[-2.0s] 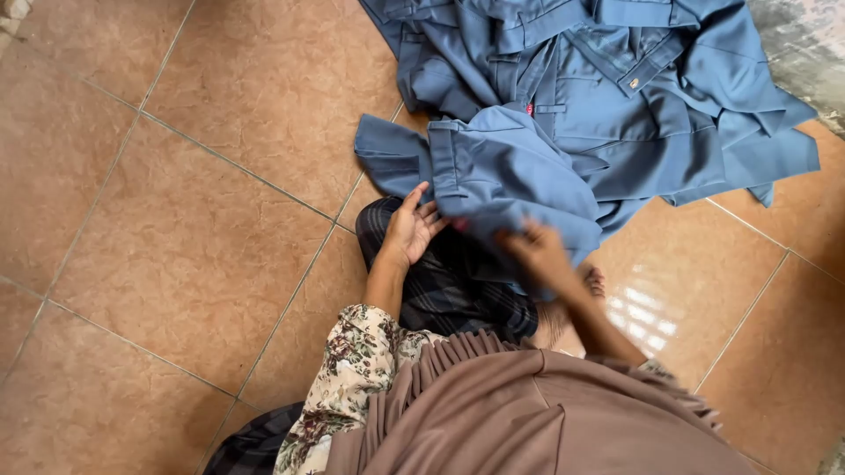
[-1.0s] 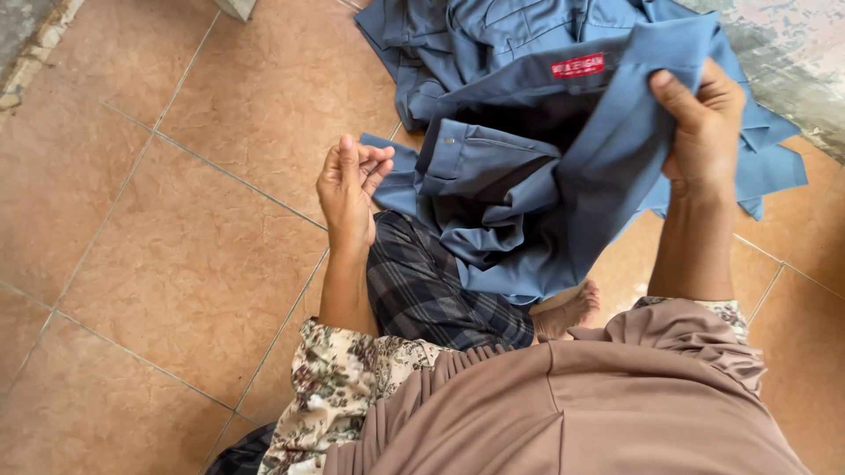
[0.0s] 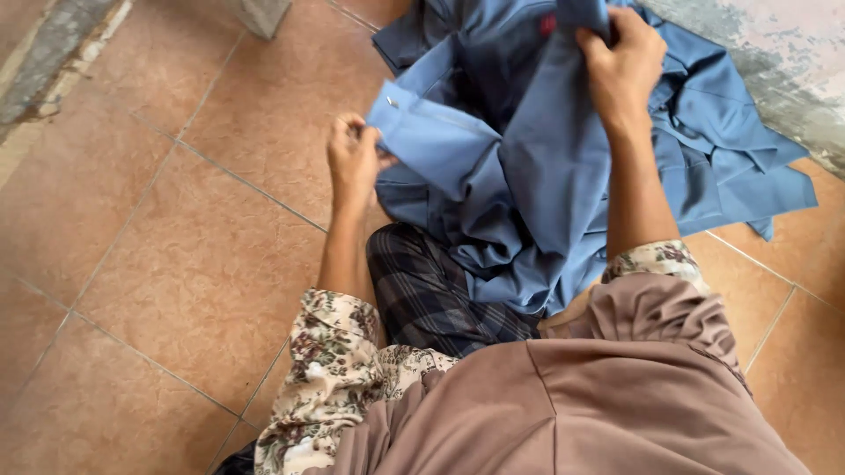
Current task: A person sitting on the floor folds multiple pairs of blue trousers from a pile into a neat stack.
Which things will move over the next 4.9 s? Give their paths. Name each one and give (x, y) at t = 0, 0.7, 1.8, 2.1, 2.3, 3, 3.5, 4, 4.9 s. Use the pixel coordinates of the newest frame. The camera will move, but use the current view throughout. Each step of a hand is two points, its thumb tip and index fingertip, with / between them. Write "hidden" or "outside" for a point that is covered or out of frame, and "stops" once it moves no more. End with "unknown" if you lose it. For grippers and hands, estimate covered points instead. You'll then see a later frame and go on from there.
blue trousers: (515, 165) (389, 197) (348, 205) (308, 250) (278, 292) (248, 315) (156, 341) (172, 356) (260, 363)
left hand: (375, 132)/(368, 125) (225, 159)/(193, 142) (204, 380)/(198, 366) outside/(168, 462) outside (179, 393)/(208, 365) outside/(43, 463) (36, 463)/(69, 466) (244, 457)/outside
right hand: (586, 33)/(598, 15) (278, 184)/(250, 179) (344, 267)/(340, 264) (333, 285)/(336, 286) (325, 300)/(329, 299) (342, 273)/(346, 275) (292, 217)/(286, 214) (309, 171)/(291, 181) (385, 211)/(376, 200)

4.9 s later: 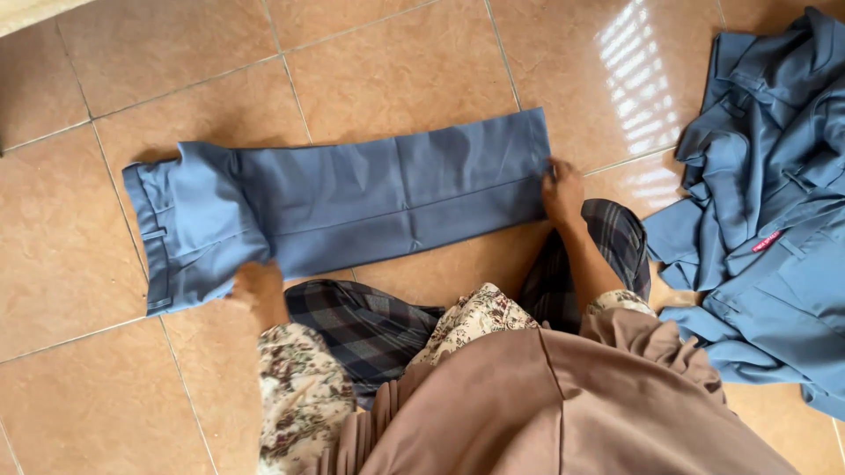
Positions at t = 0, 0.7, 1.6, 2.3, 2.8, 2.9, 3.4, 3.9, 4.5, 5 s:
blue trousers: (343, 205) (360, 196) (378, 199) (363, 203) (387, 191) (419, 180) (445, 161) (428, 179) (427, 172) (395, 196)
left hand: (271, 261)/(253, 275) (438, 214)/(429, 191) (398, 222)/(387, 212) (372, 243)/(372, 226) (407, 234)/(396, 212) (441, 225)/(428, 200) (369, 194)/(395, 192) (362, 232)/(331, 218) (377, 222)/(342, 211) (367, 243)/(343, 236)
right hand: (546, 175)/(547, 159) (590, 137)/(597, 115) (461, 195)/(465, 173) (513, 192)/(536, 167) (534, 176)/(547, 170) (560, 158)/(578, 151) (424, 209)/(421, 177) (468, 205)/(472, 177) (476, 208)/(484, 177) (462, 260)/(452, 214)

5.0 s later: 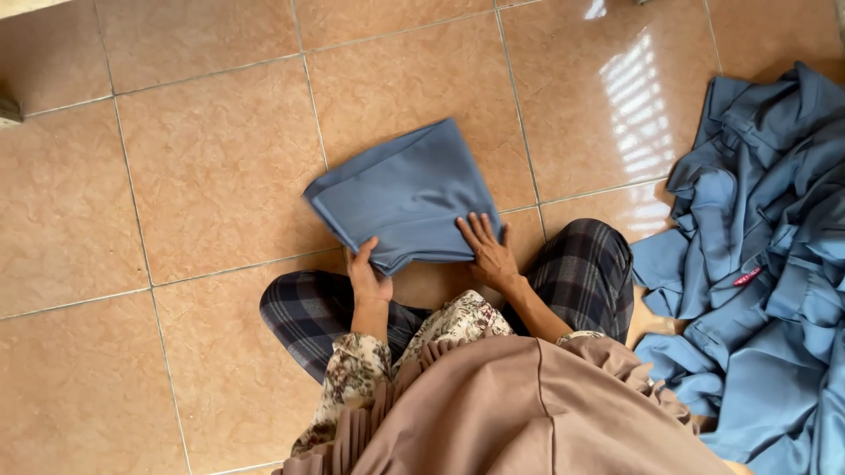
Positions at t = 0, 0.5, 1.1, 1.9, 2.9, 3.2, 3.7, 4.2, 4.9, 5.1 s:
blue trousers: (407, 195) (416, 196) (415, 196) (255, 216) (188, 401) (153, 401) stops
blue trousers: hidden hidden hidden hidden hidden hidden hidden (767, 349) (767, 349) (838, 434)
left hand: (376, 234)/(353, 226) (446, 201)/(444, 187) (421, 260)/(406, 264) (215, 267)/(212, 253) (233, 460)/(232, 471) (156, 448)/(137, 464) (226, 268)/(201, 266) (372, 190)/(356, 170) (591, 279)/(608, 259) (622, 284)/(629, 265)
right hand: (464, 264)/(459, 218) (465, 254)/(461, 252) (459, 229)/(461, 237) (323, 108)/(341, 104) (243, 327)/(245, 297) (193, 328)/(171, 309) (291, 231)/(272, 203) (429, 192)/(434, 161) (670, 307)/(746, 316) (674, 302)/(690, 300)

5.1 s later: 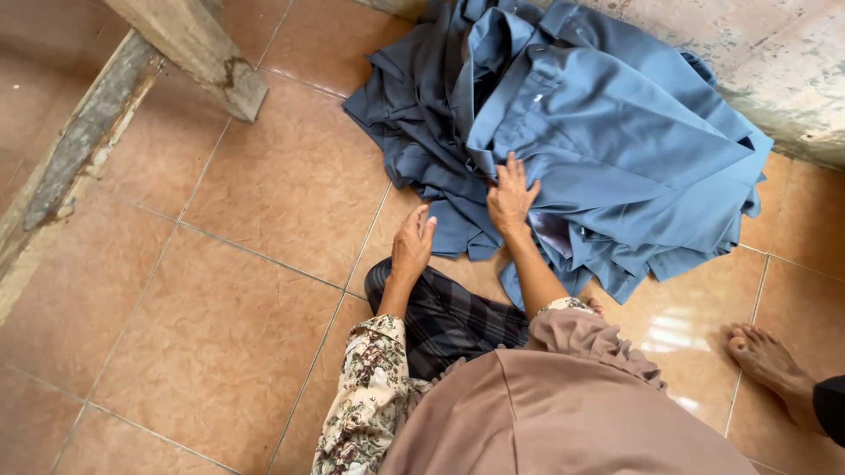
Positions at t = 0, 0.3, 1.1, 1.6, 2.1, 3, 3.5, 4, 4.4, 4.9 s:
blue trousers: (621, 132) (555, 157) (523, 215) (515, 211) (512, 228) (173, 316) (285, 367) (252, 431) (240, 425) (189, 456)
left hand: (433, 221)/(425, 206) (411, 192)/(374, 187) (349, 230)/(346, 193) (341, 227)/(347, 203) (324, 224)/(335, 213) (111, 445)/(116, 426) outside (275, 467)/(314, 461) (255, 444)/(283, 436) outside
right hand: (492, 181)/(495, 168) (408, 232)/(403, 215) (383, 211)/(384, 207) (405, 160)/(393, 171) (391, 243)/(394, 225) (303, 211)/(299, 214) (335, 367)/(338, 369) (314, 427)/(320, 422) (321, 376)/(326, 377) (315, 253)/(314, 253)

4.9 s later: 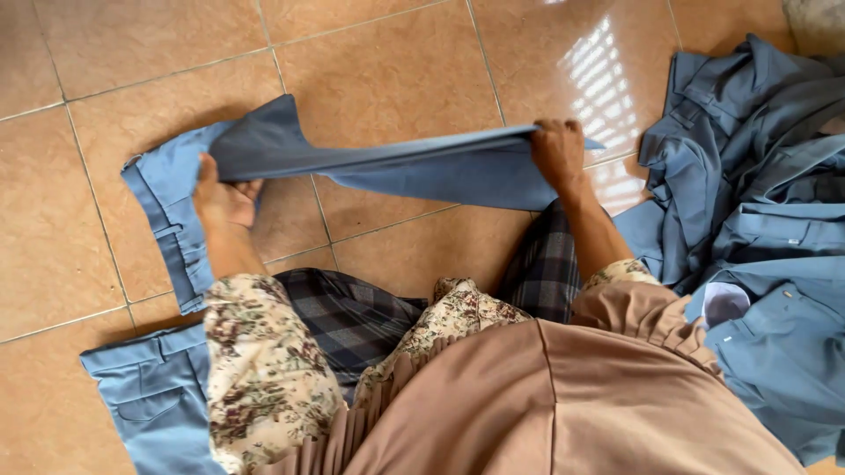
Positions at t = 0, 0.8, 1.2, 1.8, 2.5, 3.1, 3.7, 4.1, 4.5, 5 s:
blue trousers: (337, 161) (329, 195) (331, 193) (326, 200) (328, 200) (353, 175) (362, 198) (333, 210) (332, 209) (436, 178)
left hand: (194, 153)/(219, 158) (235, 268)/(227, 281) (374, 230)/(362, 200) (382, 237)/(363, 205) (378, 236)/(362, 204) (418, 214)/(429, 182) (450, 189)/(454, 182) (365, 229)/(346, 225) (355, 248)/(342, 223) (475, 228)/(467, 201)
right hand: (534, 137)/(531, 136) (527, 185)/(519, 180) (516, 186)/(537, 170) (511, 181)/(525, 177) (515, 174)/(540, 167) (584, 131)/(595, 115) (516, 144)/(522, 117) (467, 192)/(470, 174) (484, 201)/(497, 181) (569, 155)/(575, 140)

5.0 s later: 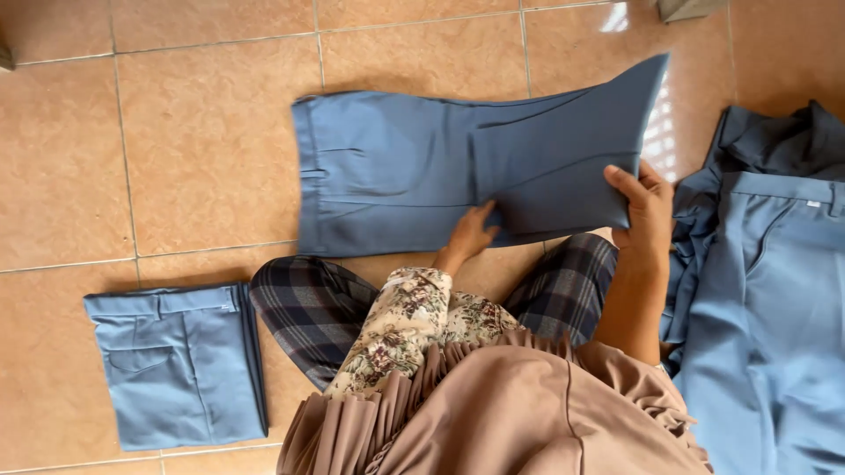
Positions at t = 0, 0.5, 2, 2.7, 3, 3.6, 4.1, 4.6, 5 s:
blue trousers: (469, 172) (455, 181) (387, 163) (457, 177) (453, 179) (356, 202) (140, 390) (188, 381) (168, 402)
left hand: (493, 229)/(490, 202) (385, 194)/(373, 213) (411, 173)/(399, 158) (439, 241)/(425, 243) (435, 238)/(413, 234) (283, 261)/(281, 243) outside (225, 452)/(222, 461) (157, 437)/(135, 450)
right hand: (609, 171)/(617, 158) (437, 220)/(437, 192) (446, 249)/(450, 237) (478, 246)/(484, 241) (514, 203)/(512, 209) (441, 124)/(436, 122) (195, 287)/(201, 253) (235, 311)/(230, 283) (204, 335)/(179, 314)

